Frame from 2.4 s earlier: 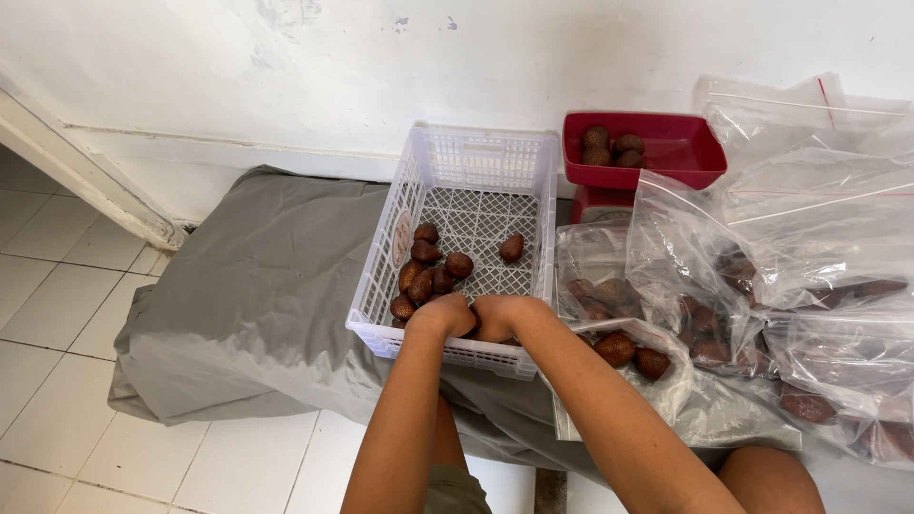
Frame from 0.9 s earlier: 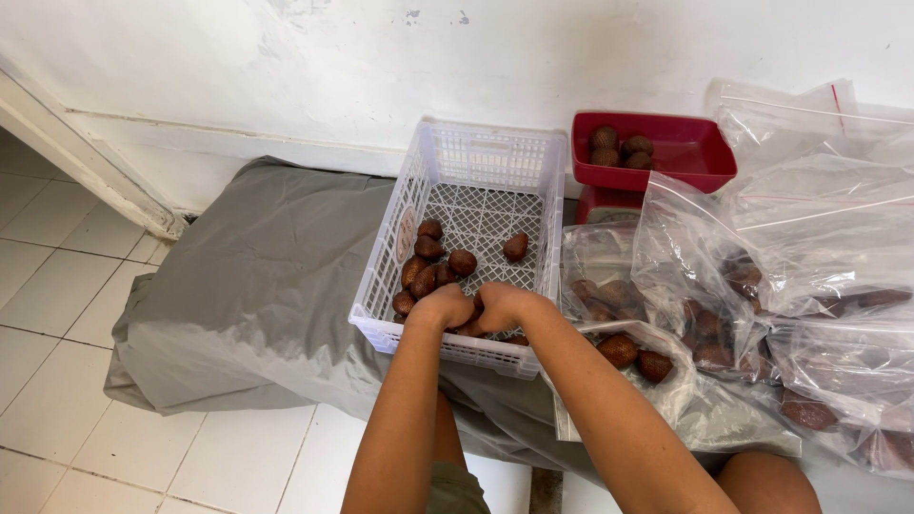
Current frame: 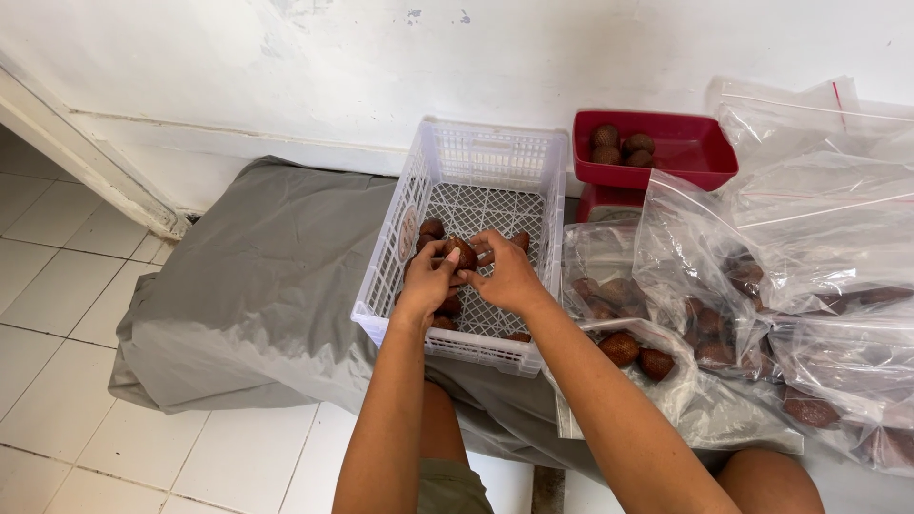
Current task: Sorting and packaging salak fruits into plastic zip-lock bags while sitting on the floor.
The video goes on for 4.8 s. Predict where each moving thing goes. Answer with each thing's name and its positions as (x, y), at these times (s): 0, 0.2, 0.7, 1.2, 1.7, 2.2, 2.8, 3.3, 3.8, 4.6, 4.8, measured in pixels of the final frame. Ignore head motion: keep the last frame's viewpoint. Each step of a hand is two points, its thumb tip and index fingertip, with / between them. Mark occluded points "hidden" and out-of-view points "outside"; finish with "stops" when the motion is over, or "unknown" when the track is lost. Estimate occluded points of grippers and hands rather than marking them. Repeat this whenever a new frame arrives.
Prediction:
brown salak fruit: (461, 254) (461, 254) (462, 253) (462, 245) (465, 244) (472, 242) (650, 332) (631, 377) (623, 369) stops
clear zip-lock bag with salak fruits: (640, 358) (640, 358) (640, 358) (640, 358) (640, 358) (640, 358) (640, 358) (623, 368) (617, 366) (634, 356) (634, 356)
left hand: (454, 250)/(453, 245) (457, 249)/(456, 244) (459, 254)/(460, 246) (458, 243)/(458, 241) (461, 243)/(459, 241) (459, 242)/(463, 246) (512, 283)/(515, 300) (589, 412)/(601, 404) (595, 405)/(596, 407) (464, 298)/(467, 293) (444, 265)/(436, 260)
right hand: (466, 275)/(474, 245) (467, 270)/(472, 245) (468, 270)/(472, 243) (468, 257)/(474, 238) (473, 243)/(473, 237) (486, 230)/(475, 230) (661, 345)/(669, 321) (634, 379)/(644, 366) (640, 379)/(633, 361) (556, 321)/(550, 309) (488, 272)/(481, 262)

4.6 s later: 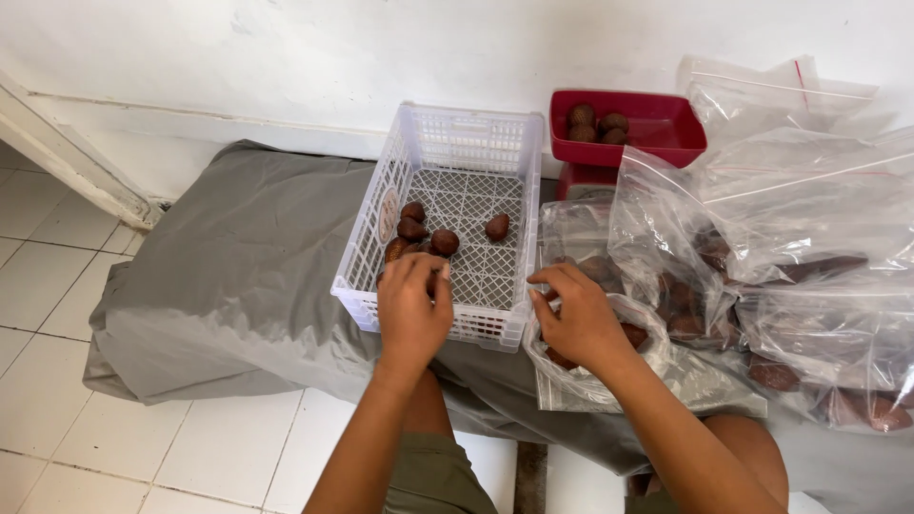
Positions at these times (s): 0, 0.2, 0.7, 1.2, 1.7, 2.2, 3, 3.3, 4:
left hand: (444, 272)/(447, 267) (425, 243)/(417, 239) (418, 274)/(410, 264) (415, 284)/(412, 275) (416, 284)/(420, 294) (413, 284)/(419, 294) (413, 285)/(417, 293) (414, 284)/(419, 295) (420, 276)/(416, 259)
right hand: (534, 293)/(528, 282) (468, 248)/(461, 239) (449, 274)/(442, 263) (451, 276)/(445, 264) (451, 294)/(445, 265) (452, 292)/(449, 268) (449, 293)/(441, 266) (448, 294)/(436, 273) (462, 279)/(459, 267)

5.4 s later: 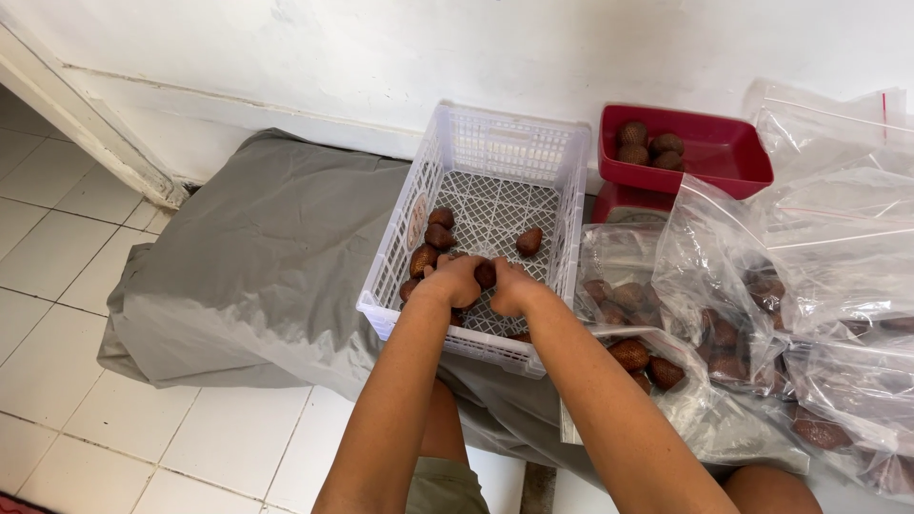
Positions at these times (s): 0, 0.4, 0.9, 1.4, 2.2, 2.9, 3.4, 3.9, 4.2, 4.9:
brown salak fruit: (484, 274) (486, 277) (487, 276) (486, 274) (487, 230) (490, 232) (487, 229) (487, 232) (496, 224) (686, 354)
left hand: (466, 287)/(478, 261) (464, 286)/(483, 277) (463, 288)/(476, 270) (464, 290)/(474, 261) (485, 240)/(481, 228) (491, 247)/(487, 232) (483, 236)/(480, 227) (477, 232)/(479, 229) (477, 228)/(476, 225) (648, 409)/(666, 400)
right hand: (502, 301)/(499, 265) (505, 301)/(497, 263) (504, 300)/(501, 265) (508, 290)/(502, 262) (504, 226)/(495, 219) (509, 222)/(496, 226) (503, 217)/(491, 227) (500, 226)/(492, 227) (506, 219)/(501, 217) (688, 365)/(698, 337)

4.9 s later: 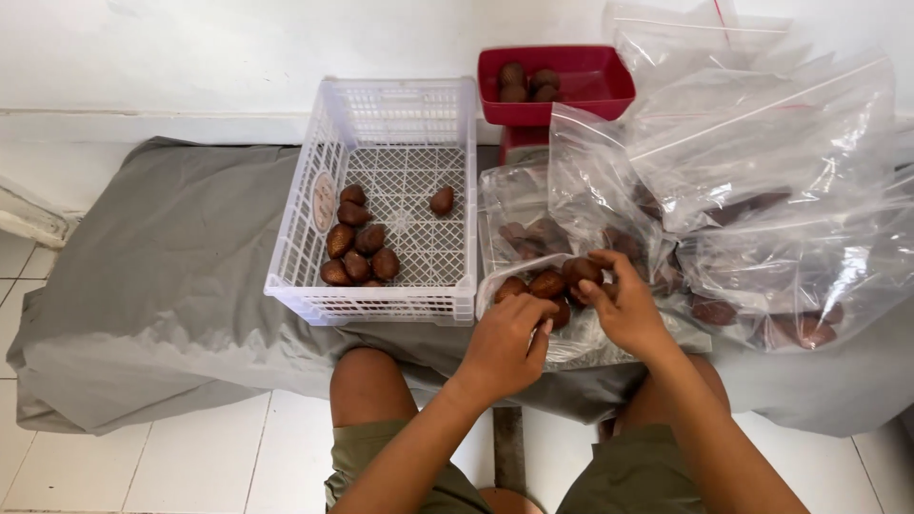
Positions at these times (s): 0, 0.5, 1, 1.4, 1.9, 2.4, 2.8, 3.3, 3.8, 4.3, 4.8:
brown salak fruit: (558, 311) (558, 311) (558, 311) (558, 311) (556, 325) (556, 331) (555, 333) (553, 337) (554, 338) stops
brown salak fruit: (581, 273) (583, 316) (584, 316) (584, 316) (586, 333) (586, 333) (586, 333) (586, 334) (587, 343) stops
clear zip-lock bag with salak fruits: (554, 303) (549, 311) (554, 309) (555, 306) (567, 318) (574, 323) (573, 316) (567, 326) (574, 337) (579, 340) (578, 324)
left hand: (545, 323)/(558, 311) (523, 344)/(528, 340) (531, 337)/(530, 338) (528, 351)/(509, 333) (499, 326)/(514, 320) (523, 324)/(516, 333) (477, 335)/(474, 348) (488, 343)/(491, 325) (513, 366)/(513, 337) (488, 351)/(496, 331) (473, 314)/(478, 301)
right hand: (584, 282)/(590, 255) (587, 330)/(581, 307) (601, 308)/(625, 276) (611, 298)/(615, 290) (629, 312)/(622, 292) (637, 309)/(644, 304) (656, 309)/(667, 309) (674, 316)/(648, 302) (643, 337)/(632, 313) (665, 336)/(674, 322) (667, 315)/(667, 310)

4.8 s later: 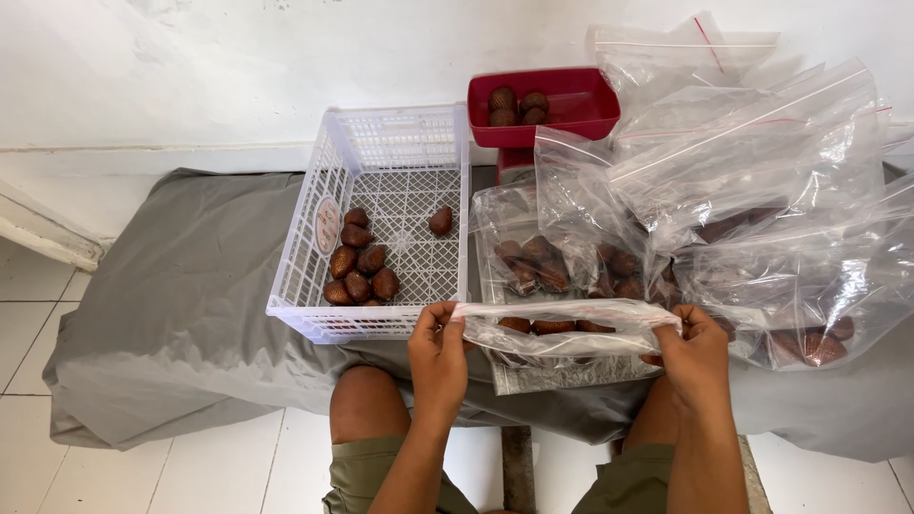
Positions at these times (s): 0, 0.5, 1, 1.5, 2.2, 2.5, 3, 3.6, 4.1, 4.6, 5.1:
clear zip-lock bag with salak fruits: (566, 333) (566, 338) (559, 342) (561, 346) (553, 351) (551, 358) (547, 355) (551, 357) (549, 347) stops
left hand: (458, 322)/(464, 309) (480, 353)/(486, 328) (451, 339)/(446, 330) (457, 332)/(477, 315) (438, 370)/(460, 334) (451, 375)/(465, 351) (461, 361)/(464, 359) (452, 368)/(465, 347) (478, 376)/(476, 330) (476, 370)/(473, 331) (462, 354)/(466, 334)
right hand: (659, 323)/(659, 319) (661, 339)/(659, 333) (668, 335)/(677, 336) (673, 334)/(670, 322) (670, 362)/(658, 328) (670, 373)/(646, 338) (638, 370)/(640, 350) (664, 357)/(653, 335) (649, 364)/(646, 332) (648, 362)/(651, 332) (643, 359)/(650, 333)

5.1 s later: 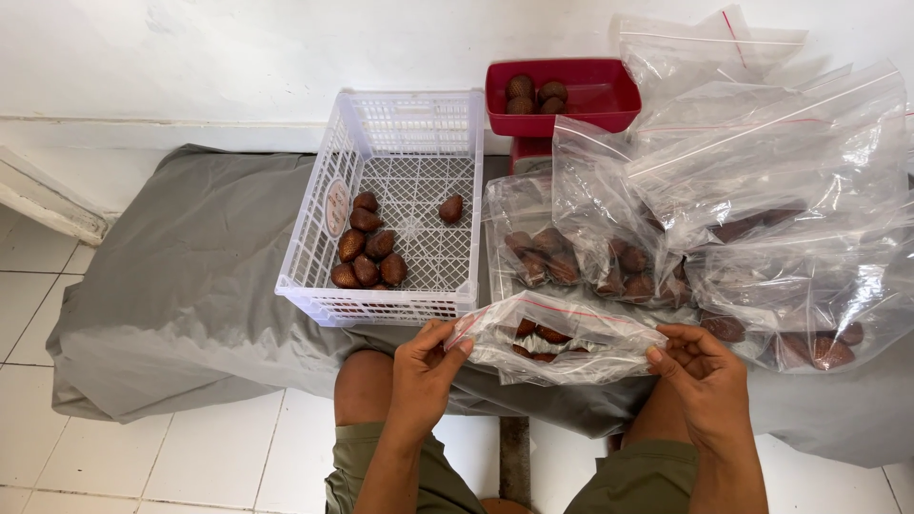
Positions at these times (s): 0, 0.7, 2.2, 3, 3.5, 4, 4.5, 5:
clear zip-lock bag with salak fruits: (554, 338) (550, 348) (552, 351) (553, 359) (555, 361) (578, 322) (574, 295) (559, 310)
left hand: (471, 346)/(475, 326) (452, 350)/(463, 331) (489, 362)/(492, 352) (487, 359)/(493, 350) (479, 359)/(490, 346) (477, 291)/(489, 284) (466, 257)/(463, 240) (446, 264)/(454, 253)
right hand: (652, 356)/(660, 331) (643, 359)/(648, 337) (640, 365)/(639, 358) (638, 364)/(648, 367) (643, 360)/(653, 367) (689, 289)/(697, 291) (685, 285)/(696, 285) (670, 365)/(660, 326)

